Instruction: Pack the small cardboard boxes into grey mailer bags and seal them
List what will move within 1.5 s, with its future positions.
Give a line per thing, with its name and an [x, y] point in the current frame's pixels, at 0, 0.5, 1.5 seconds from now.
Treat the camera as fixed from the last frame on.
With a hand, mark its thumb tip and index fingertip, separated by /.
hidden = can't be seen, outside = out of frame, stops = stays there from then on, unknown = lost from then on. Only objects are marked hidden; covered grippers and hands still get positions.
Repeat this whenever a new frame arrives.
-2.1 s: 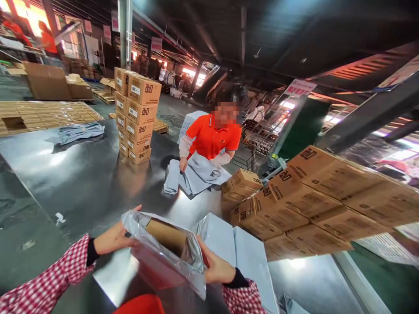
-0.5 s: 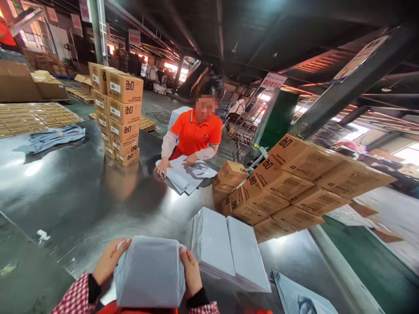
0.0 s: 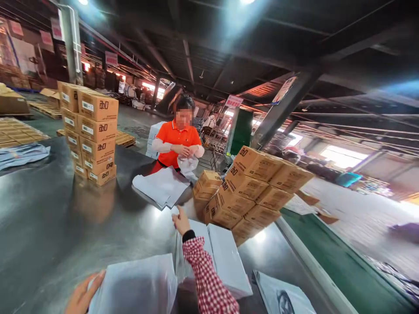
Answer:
grey mailer bag: [121, 313] outside [117, 310]
right hand: [167, 215]/[167, 210] [103, 275]/[101, 283] [84, 287]/[83, 292]

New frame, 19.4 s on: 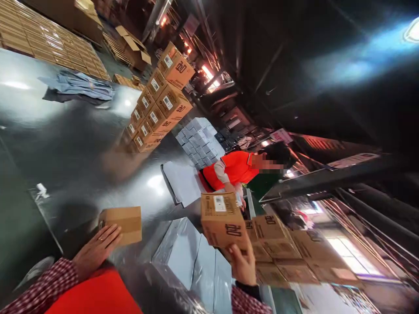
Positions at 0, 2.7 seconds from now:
right hand: [231, 239]/[235, 229] outside

